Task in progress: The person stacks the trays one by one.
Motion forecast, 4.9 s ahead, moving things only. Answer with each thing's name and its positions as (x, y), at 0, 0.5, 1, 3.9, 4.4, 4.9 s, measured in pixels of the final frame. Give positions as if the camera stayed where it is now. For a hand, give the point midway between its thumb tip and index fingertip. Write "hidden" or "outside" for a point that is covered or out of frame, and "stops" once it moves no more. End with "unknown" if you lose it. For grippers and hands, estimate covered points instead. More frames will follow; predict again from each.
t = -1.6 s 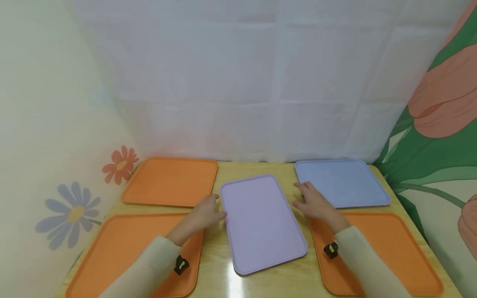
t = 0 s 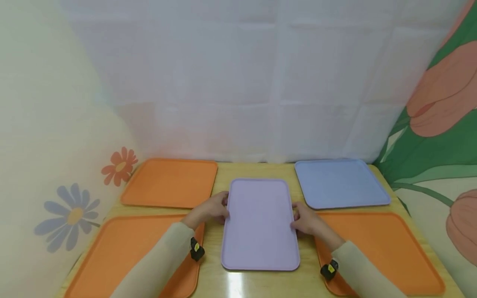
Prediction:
lavender plastic tray: (260, 222) (262, 221) (258, 235) stops
orange plastic tray: (376, 251) (376, 251) (376, 251) (375, 250) (355, 234) (332, 215)
right hand: (277, 214) (276, 214) (313, 208) (393, 229) unknown

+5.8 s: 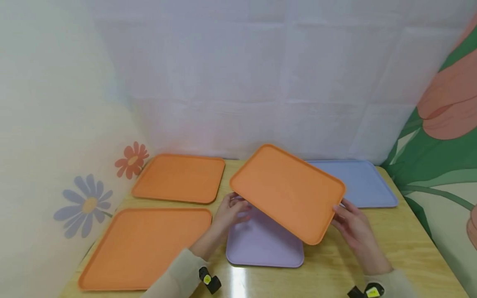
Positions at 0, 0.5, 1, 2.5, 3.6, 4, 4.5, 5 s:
orange plastic tray: (287, 191) (279, 184) (274, 182) (269, 209) (268, 211) stops
left hand: (228, 195) (226, 191) (225, 185) (216, 189) (220, 188) (221, 189) stops
right hand: (317, 200) (306, 195) (298, 197) (287, 191) (285, 194) (284, 194) stops

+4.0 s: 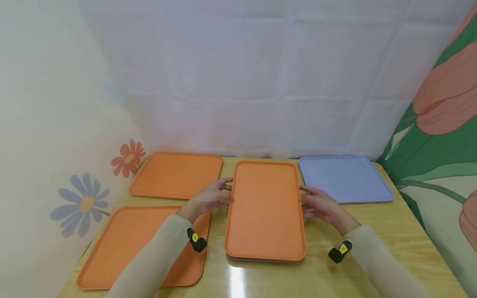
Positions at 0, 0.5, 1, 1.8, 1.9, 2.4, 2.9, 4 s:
orange plastic tray: (266, 209) (264, 209) (265, 210) (264, 214) (265, 215) (269, 219) stops
left hand: (219, 186) (220, 188) (220, 190) (220, 194) (219, 194) (205, 193) (174, 193) (114, 207)
right hand: (282, 191) (281, 193) (280, 194) (278, 197) stops

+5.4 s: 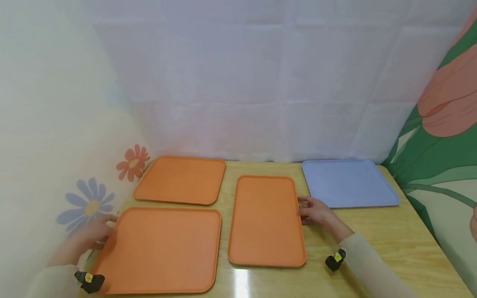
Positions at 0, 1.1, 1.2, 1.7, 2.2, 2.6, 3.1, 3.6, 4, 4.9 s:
orange plastic tray: (160, 248) (185, 209) (192, 205) (224, 187) (247, 186) (254, 183) (257, 186) (259, 199) (260, 209) (266, 209)
left hand: (107, 224) (120, 202) (127, 201) (163, 194) (187, 192) (195, 195) (201, 200) (202, 198) (209, 193) (218, 194)
right hand: (280, 204) (287, 199) (289, 197) (275, 198) (267, 195) (271, 189) (276, 189) (281, 191) stops

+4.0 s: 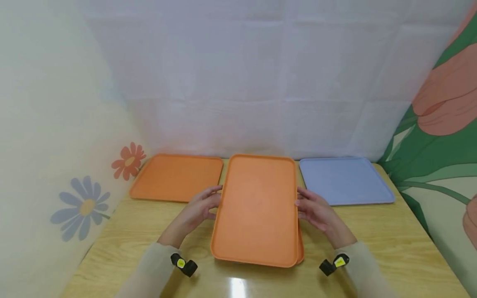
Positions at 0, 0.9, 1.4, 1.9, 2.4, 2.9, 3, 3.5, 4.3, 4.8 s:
orange plastic tray: (259, 208) (265, 207) (264, 209) (265, 212) (265, 214) stops
left hand: (208, 191) (216, 192) (217, 194) (219, 195) (218, 197) (218, 200) (217, 200) (192, 190) (145, 177) (137, 177)

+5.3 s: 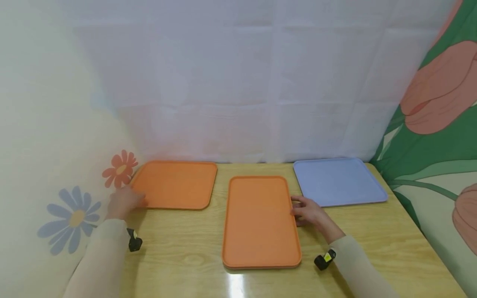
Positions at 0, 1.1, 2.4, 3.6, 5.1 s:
orange plastic tray: (172, 184) (174, 189) (170, 190) (228, 183) (266, 171)
left hand: (128, 196) (119, 201) (114, 198) (167, 198) (214, 196)
right hand: (274, 204) (274, 204) (275, 204) (261, 202) (274, 189)

